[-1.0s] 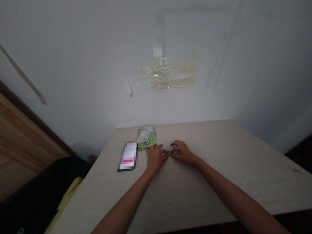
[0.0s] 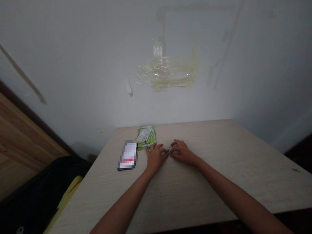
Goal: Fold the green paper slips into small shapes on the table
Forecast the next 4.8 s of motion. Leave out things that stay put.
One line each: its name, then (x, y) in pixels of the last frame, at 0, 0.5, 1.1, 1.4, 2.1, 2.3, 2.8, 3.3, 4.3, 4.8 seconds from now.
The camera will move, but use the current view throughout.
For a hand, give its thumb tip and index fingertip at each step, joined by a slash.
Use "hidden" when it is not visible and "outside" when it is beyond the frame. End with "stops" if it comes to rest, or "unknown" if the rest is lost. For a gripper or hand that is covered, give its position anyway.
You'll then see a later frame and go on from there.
right hand: (172, 155)/(170, 154) (173, 152)/(173, 152) (172, 151)/(172, 150) (172, 148)/(172, 147) (173, 150)/(170, 146) (173, 149)/(171, 147) (172, 150)/(171, 148) (172, 150)/(171, 147) (171, 151)/(169, 147) (173, 147)/(170, 145)

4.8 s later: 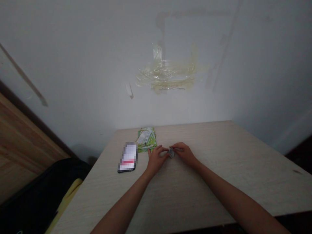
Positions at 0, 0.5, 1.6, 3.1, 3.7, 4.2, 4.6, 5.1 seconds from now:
left hand: (168, 154)/(168, 150) (165, 154)/(167, 151) (167, 157)/(167, 155) (167, 158)/(167, 157) (167, 157)/(168, 155) stops
right hand: (173, 149)/(170, 147) (174, 151)/(172, 149) (173, 155)/(172, 153) (173, 155)/(172, 154) (173, 155)/(171, 154) (174, 153)/(171, 151) (174, 154)/(172, 152) (173, 155)/(172, 152)

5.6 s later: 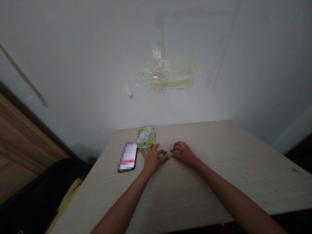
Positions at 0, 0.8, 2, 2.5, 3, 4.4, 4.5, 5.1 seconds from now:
left hand: (168, 157)/(166, 153) (166, 155)/(166, 154) (167, 152)/(166, 152) (166, 151)/(166, 151) (165, 151)/(165, 150) (162, 149)/(162, 148) (163, 150)/(163, 149) (164, 152)/(165, 151)
right hand: (172, 155)/(171, 151) (172, 155)/(171, 150) (172, 151)/(171, 151) (172, 151)/(171, 151) (173, 150)/(172, 149) (176, 147)/(175, 147) (176, 146)/(174, 146) (174, 152)/(173, 151)

